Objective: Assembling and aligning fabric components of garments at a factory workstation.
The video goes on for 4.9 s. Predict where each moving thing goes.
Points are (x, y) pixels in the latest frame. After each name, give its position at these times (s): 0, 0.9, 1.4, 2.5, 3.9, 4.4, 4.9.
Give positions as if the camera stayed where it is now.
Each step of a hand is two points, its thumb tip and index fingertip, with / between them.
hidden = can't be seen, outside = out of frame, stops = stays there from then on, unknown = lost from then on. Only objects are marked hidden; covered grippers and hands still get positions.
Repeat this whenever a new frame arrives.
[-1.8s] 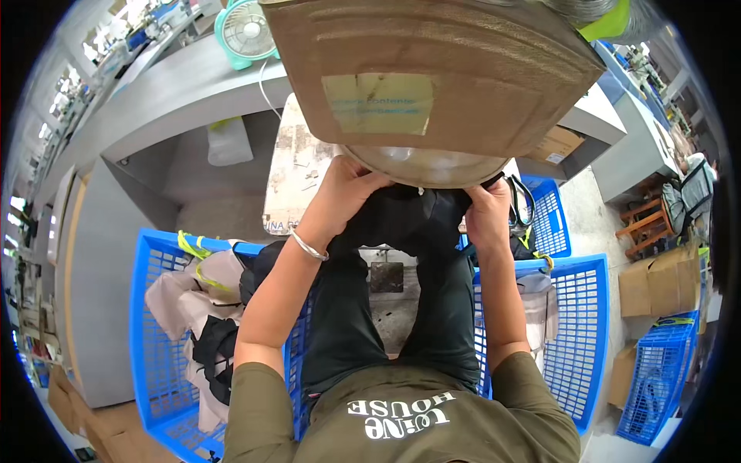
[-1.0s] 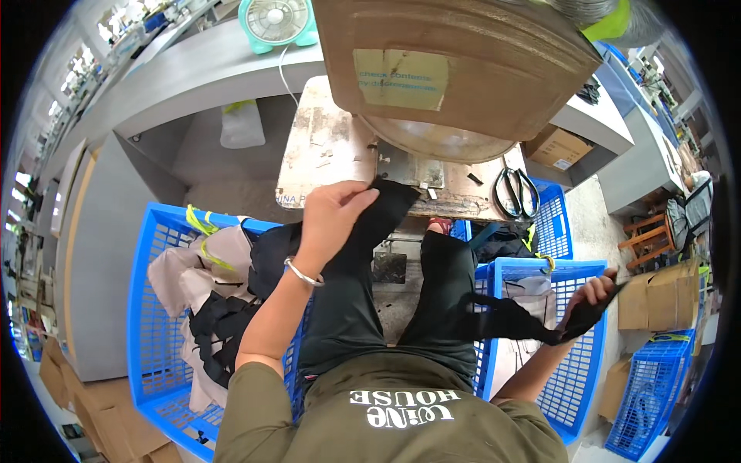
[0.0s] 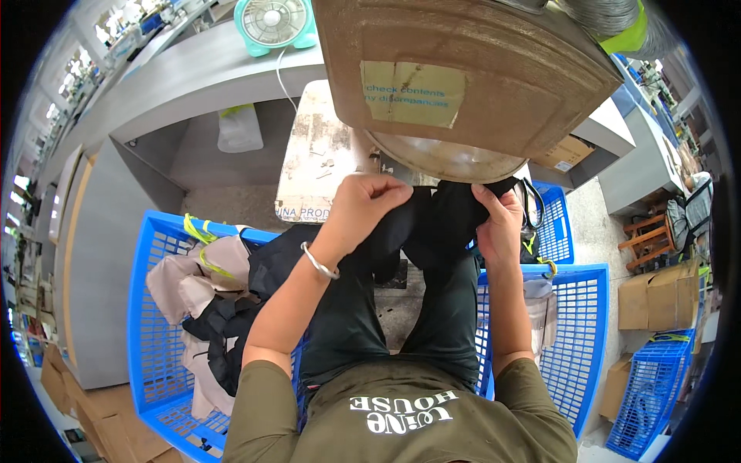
chain of linked black fabric pieces: (370, 241) (352, 205) (329, 266) (379, 210) (296, 268) (310, 274) (305, 265)
bundle of black fabric pieces: (454, 220) (468, 217) (452, 263) (455, 225) (464, 236) (461, 269) (464, 244)
left hand: (407, 194)/(405, 193) (369, 146)/(378, 146) (454, 228)/(454, 221) (408, 164)/(414, 151) (403, 237)/(411, 226) (428, 291)/(441, 284) (434, 247)/(437, 244)
right hand: (478, 188)/(481, 174) (517, 174)/(522, 159) (470, 251)/(478, 238) (489, 170)/(491, 159) (490, 216)/(498, 208) (484, 255)/(496, 242) (497, 211)/(502, 202)

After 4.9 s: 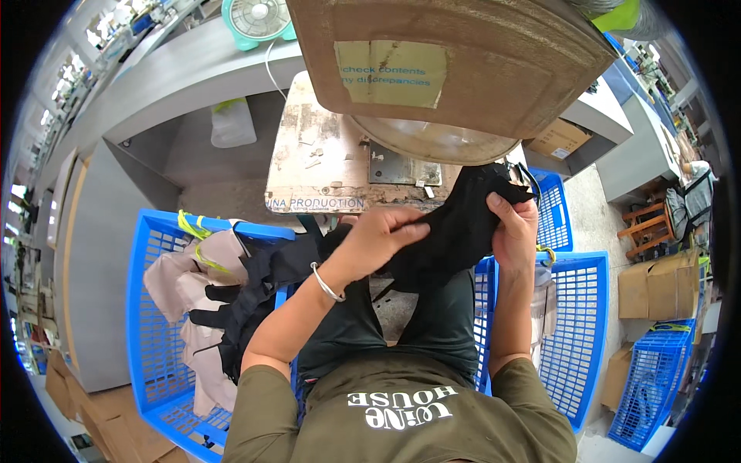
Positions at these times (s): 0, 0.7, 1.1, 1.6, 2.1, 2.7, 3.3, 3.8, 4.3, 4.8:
chain of linked black fabric pieces: (295, 257) (368, 207) (358, 201) (302, 255) (354, 236) (348, 197) (307, 253) (359, 224) (347, 201) (295, 258)
bundle of black fabric pieces: (457, 231) (450, 207) (462, 208) (449, 247) (453, 210) (449, 212) (445, 246) (447, 210) (445, 211) (431, 251)
left hand: (427, 235)/(430, 232) (396, 153)/(401, 147) (371, 153)/(372, 149) (449, 225)/(450, 212) (399, 179)/(403, 186) (368, 130)/(376, 125) (441, 224)/(444, 210) (392, 175)/(395, 177) (380, 139)/(388, 127) (418, 204)/(418, 200)
right hand: (490, 196)/(496, 187) (476, 160)/(479, 145) (505, 170)/(510, 148) (473, 235)/(484, 225) (486, 174)/(488, 159) (507, 155)/(513, 143) (475, 236)/(481, 219) (480, 170)/(482, 155) (486, 153)/(489, 138) (463, 245)/(469, 228)

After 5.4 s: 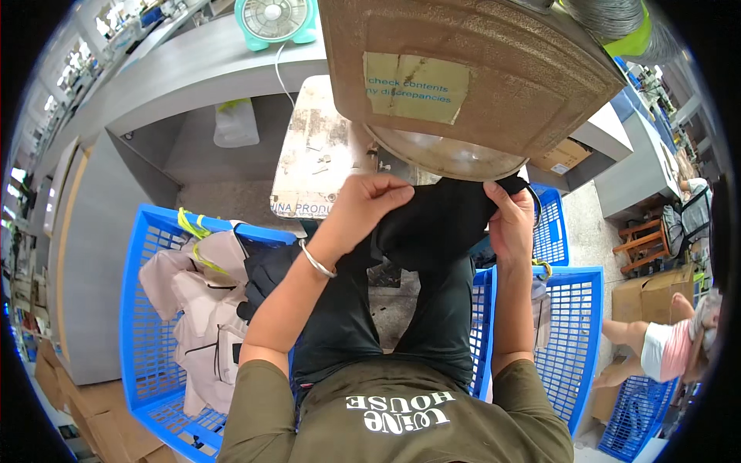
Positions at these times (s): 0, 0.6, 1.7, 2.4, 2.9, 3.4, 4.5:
chain of linked black fabric pieces: (347, 249) (359, 213) (290, 266) (371, 209) (293, 262) (293, 264) (370, 226)
bundle of black fabric pieces: (446, 222) (447, 226) (450, 232) (449, 228) (436, 261) (451, 235) (461, 243)
left hand: (408, 193)/(410, 192) (406, 156)/(411, 141) (418, 220)/(416, 217) (412, 145)/(415, 130) (420, 210)/(418, 206) (414, 220)/(412, 214) (387, 182)/(386, 185)
right hand: (491, 184)/(491, 169) (491, 173)/(493, 158) (494, 197)/(499, 182) (498, 168)/(500, 156) (461, 261)/(468, 242) (495, 194)/(500, 181) (492, 233)/(493, 203)

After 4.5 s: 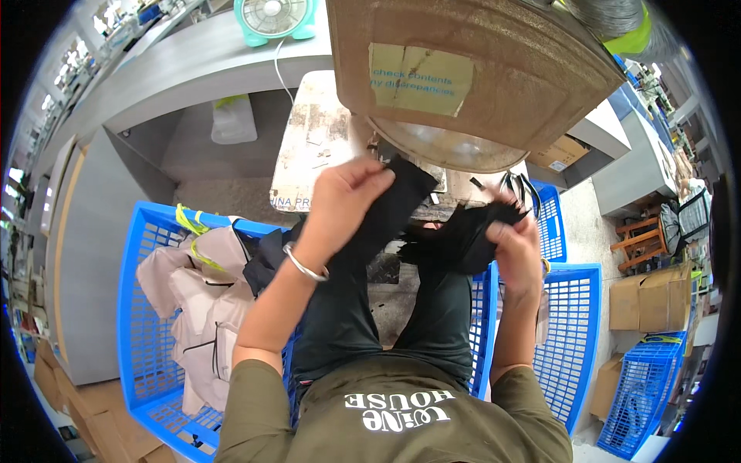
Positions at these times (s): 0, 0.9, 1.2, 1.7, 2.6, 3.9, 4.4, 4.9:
chain of linked black fabric pieces: (370, 220) (360, 225) (360, 213) (359, 199) (294, 240) (358, 205) (299, 243) (313, 246)
bundle of black fabric pieces: (461, 237) (454, 219) (456, 220) (474, 218) (450, 222) (448, 218) (443, 280) (452, 241)
left hand: (387, 176)/(386, 179) (408, 175)/(410, 178) (398, 154)/(404, 150) (359, 151)/(365, 151) (405, 190)/(405, 193) (411, 150)/(411, 128) (412, 207)/(408, 202) (421, 233)/(424, 223)
right hand: (492, 227)/(493, 197) (493, 182)/(493, 169) (493, 170)/(494, 156) (528, 183)/(533, 168) (495, 187)/(497, 174) (492, 168)/(494, 153) (484, 295)/(485, 268) (495, 222)/(504, 202)

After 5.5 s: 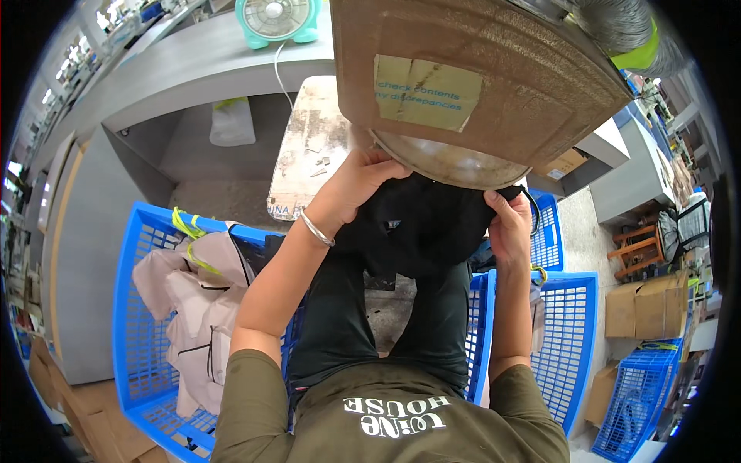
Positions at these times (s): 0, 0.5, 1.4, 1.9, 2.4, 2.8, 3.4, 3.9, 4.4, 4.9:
chain of linked black fabric pieces: (359, 231) (357, 225) (307, 267) (351, 254) (357, 220) (378, 220) (315, 261) (368, 234) (369, 217) (355, 216)
bundle of black fabric pieces: (446, 231) (448, 231) (439, 268) (451, 236) (447, 236) (459, 261) (452, 246) (451, 231) (450, 241) (476, 239)
left hand: (404, 170)/(408, 167) (401, 156)/(408, 148) (436, 233)/(438, 227) (409, 204)/(407, 199) (411, 165)/(415, 146) (388, 197)/(387, 192) (416, 239)/(419, 230) (414, 175)/(418, 175) (412, 159)/(418, 143) (362, 167)/(367, 162)
right hand: (489, 193)/(489, 177) (494, 188)/(496, 169) (477, 260)/(488, 238) (496, 207)/(499, 193) (496, 185)/(499, 168) (499, 257)/(498, 227) (497, 222)/(504, 206) (497, 188)/(500, 175) (502, 183)/(505, 171) (539, 218)/(541, 200)

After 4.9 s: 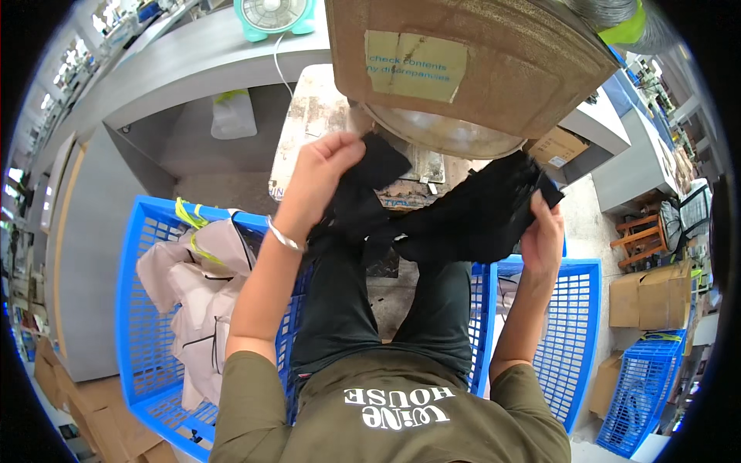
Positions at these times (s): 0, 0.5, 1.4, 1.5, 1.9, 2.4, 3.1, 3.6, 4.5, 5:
chain of linked black fabric pieces: (353, 197) (344, 274) (386, 274) (390, 274) (407, 274) (341, 289) (359, 250) (364, 199) (388, 193) (302, 245)
bundle of black fabric pieces: (475, 218) (439, 300) (439, 329) (444, 324) (461, 324) (465, 325) (457, 243) (449, 212) (446, 244) (447, 240)
left hand: (359, 149)/(363, 144) (413, 263)/(417, 249) (437, 318)/(432, 285) (429, 312)/(426, 281) (419, 304)/(425, 298) (439, 310)/(450, 293) (424, 207)/(421, 201) (407, 154)/(413, 150) (397, 177)/(401, 167) (415, 217)/(413, 208)
right hand: (536, 195)/(538, 178) (466, 276)/(473, 259) (446, 322)/(454, 299) (453, 321)/(463, 301) (471, 325)/(489, 302) (496, 326)/(510, 299) (498, 225)/(501, 197) (481, 175)/(481, 157) (471, 258)/(470, 219) (486, 220)/(495, 207)

